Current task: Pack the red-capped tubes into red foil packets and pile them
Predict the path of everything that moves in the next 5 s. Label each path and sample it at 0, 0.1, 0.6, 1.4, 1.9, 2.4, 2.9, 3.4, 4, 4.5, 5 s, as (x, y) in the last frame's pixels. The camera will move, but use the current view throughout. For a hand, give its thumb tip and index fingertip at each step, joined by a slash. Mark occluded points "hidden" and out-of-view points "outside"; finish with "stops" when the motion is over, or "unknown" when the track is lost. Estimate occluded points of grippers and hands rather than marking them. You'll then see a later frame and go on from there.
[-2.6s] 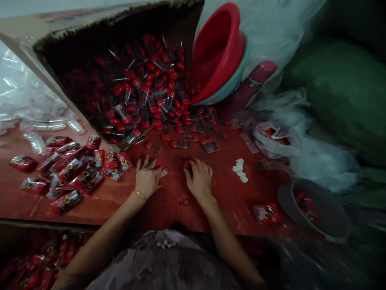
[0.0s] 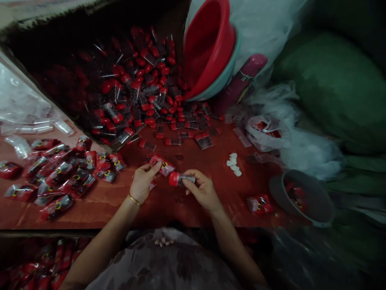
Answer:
red-capped tube: (181, 179) (180, 178) (177, 169) (165, 166) hidden hidden hidden hidden hidden hidden hidden
red foil packet: (162, 166) (162, 167) (162, 162) (160, 162) (93, 161) stops
red-capped tube: (204, 141) (204, 141) (204, 141) (204, 141) (193, 149) (185, 164) (185, 164) (184, 162) (188, 172) (181, 178) (181, 173)
red foil packet: hidden hidden hidden hidden (154, 166) (157, 165) (165, 166) (161, 164) (162, 165) stops
left hand: (163, 162)/(160, 166) (164, 163)/(162, 164) (172, 168)/(168, 170) (169, 169)/(168, 175) (130, 159)/(134, 155) (157, 164)/(158, 160) (167, 166)/(166, 167) (162, 163)/(159, 165) (162, 162)/(160, 165) (167, 166)/(165, 166) (174, 170)/(171, 171)
right hand: (185, 180)/(184, 177) (183, 179)/(182, 177) (177, 173)/(178, 173) (167, 172)/(172, 176) (193, 153)/(193, 146) (170, 166)/(168, 163) (172, 165)/(171, 175) (181, 164)/(183, 159) (190, 179)/(187, 168) (188, 184)/(176, 179) (185, 180)/(174, 172)

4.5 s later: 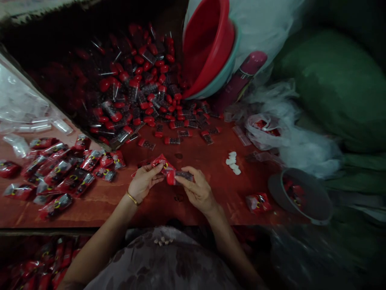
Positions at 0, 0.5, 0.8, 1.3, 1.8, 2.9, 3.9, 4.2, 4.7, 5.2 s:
red-capped tube: (179, 176) (179, 171) (175, 169) (174, 169) (166, 166) hidden hidden hidden hidden hidden
red foil packet: (162, 165) (162, 163) (160, 157) (161, 158) (158, 155) hidden hidden hidden hidden hidden
red-capped tube: (207, 137) (207, 137) (207, 137) (207, 137) (207, 137) (184, 155) (185, 158) stops
red foil packet: hidden hidden hidden hidden hidden (153, 167) (160, 163) (168, 158) (172, 154) (170, 158)
left hand: (165, 164)/(163, 165) (173, 168)/(169, 169) (169, 164)/(167, 163) (171, 165)/(169, 165) (169, 164)/(169, 165) (152, 167)/(148, 159) (155, 170)/(157, 163) (156, 166)/(157, 161) (160, 163)/(159, 167) (160, 163)/(161, 168)
right hand: (187, 182)/(174, 178) (184, 178)/(173, 171) (176, 176)/(179, 161) (173, 175)/(174, 167) (172, 178)/(172, 166) (185, 161)/(185, 152) (165, 160)/(162, 164) (174, 157)/(171, 163) (175, 157)/(174, 168) (174, 161)/(173, 170)

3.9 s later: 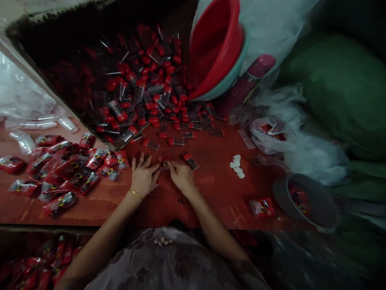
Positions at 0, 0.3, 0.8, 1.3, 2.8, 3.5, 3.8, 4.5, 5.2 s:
red-capped tube: (191, 162) (191, 162) (191, 162) (191, 162) (187, 182) (187, 178) (187, 174) (175, 169) (147, 166)
red foil packet: (164, 164) (173, 159) (177, 155) (175, 160) (171, 168) (172, 163) (173, 165) (164, 159) (144, 164)
left hand: (159, 170)/(160, 164) (161, 167)/(161, 161) (165, 164)/(163, 168) (165, 164)/(165, 169) (171, 165)/(169, 167) (179, 172)/(175, 169) (182, 175)/(175, 173) (176, 170)/(176, 170) (147, 165)/(155, 169)
right hand: (169, 161)/(166, 165) (178, 158)/(175, 165) (180, 159)/(179, 169) (179, 162)/(178, 171) (188, 184)/(186, 179) (186, 180)/(185, 176) (186, 176)/(186, 172) (175, 179)/(175, 177) (159, 165)/(165, 151)

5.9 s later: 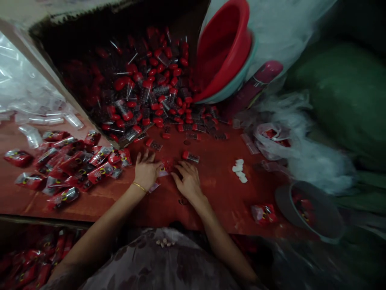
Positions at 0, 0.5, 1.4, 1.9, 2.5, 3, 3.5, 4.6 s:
red-capped tube: (191, 156) (191, 156) (191, 156) (191, 156) (190, 178) (187, 184) (186, 182) (180, 171)
red foil packet: (164, 168) (165, 168) (168, 162) (164, 159) (168, 163) (172, 168) (173, 170) (175, 164)
left hand: (161, 166)/(162, 163) (162, 168)/(162, 163) (170, 168)/(169, 168) (167, 161)/(163, 164) (168, 163)/(164, 167) (171, 167)/(168, 172) (172, 167)/(166, 177) (183, 175)/(181, 181)
right hand: (172, 171)/(172, 166) (170, 173)/(170, 168) (174, 167)/(170, 172) (178, 161)/(171, 164) (187, 180)/(189, 177) (183, 187)/(186, 187) (183, 186)/(185, 184) (183, 176)/(179, 180)

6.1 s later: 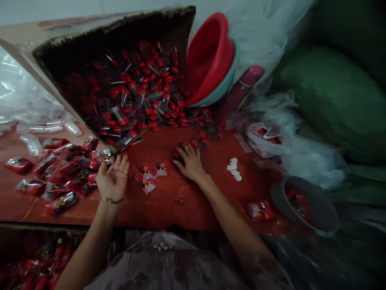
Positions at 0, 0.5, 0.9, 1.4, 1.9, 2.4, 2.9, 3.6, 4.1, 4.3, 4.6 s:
red-capped tube: (179, 153) (181, 156) (183, 159) (183, 159) (181, 159) (178, 184) (179, 187) (180, 185) (176, 182) (175, 181) (171, 180)
red foil packet: (162, 168) (159, 164) (163, 160) (162, 170) (155, 168) (161, 170) (162, 173) (165, 172) (162, 170) stops
left hand: (106, 163)/(117, 156) (154, 172)/(153, 171) (166, 169)/(167, 169) (166, 175)/(163, 175) (158, 167)/(155, 171) (163, 168)/(160, 172) (165, 170)/(164, 174) (175, 183)/(172, 181) (175, 180)/(174, 180) (174, 180)/(174, 185) (176, 179)/(177, 177)
right hand: (173, 161)/(175, 149) (164, 167)/(161, 164) (171, 174)/(169, 167) (169, 177)/(167, 183) (181, 163)/(186, 158) (175, 189)/(174, 183) (174, 192)/(172, 187) (176, 187)/(177, 185) (177, 189)/(175, 185) (175, 188)/(176, 187) (172, 187)/(172, 185)

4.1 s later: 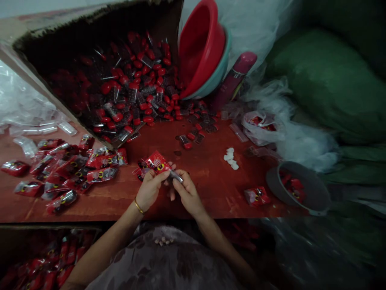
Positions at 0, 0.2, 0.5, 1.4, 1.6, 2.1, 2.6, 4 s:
red foil packet: (158, 163) (158, 162) (157, 164) (104, 154) (94, 153) stops
red-capped tube: (185, 142) (185, 142) (185, 142) (181, 141) (180, 155) (182, 159) (182, 159) hidden
red foil packet: hidden hidden hidden (145, 166) (146, 164) (151, 166) (162, 160) (156, 160)
left hand: (171, 171)/(170, 171) (171, 171)/(170, 176) (172, 170)/(174, 168) (82, 149)/(100, 146) (145, 164)/(143, 157) (152, 163)/(152, 157) (158, 159)/(161, 154) (158, 156)/(155, 160)
right hand: (174, 179)/(172, 177) (172, 179)/(173, 178) (169, 178)/(169, 177) (185, 149)/(179, 142) (184, 162)/(179, 155) (169, 169)/(167, 166) (163, 162)/(162, 163) (178, 157)/(170, 156)

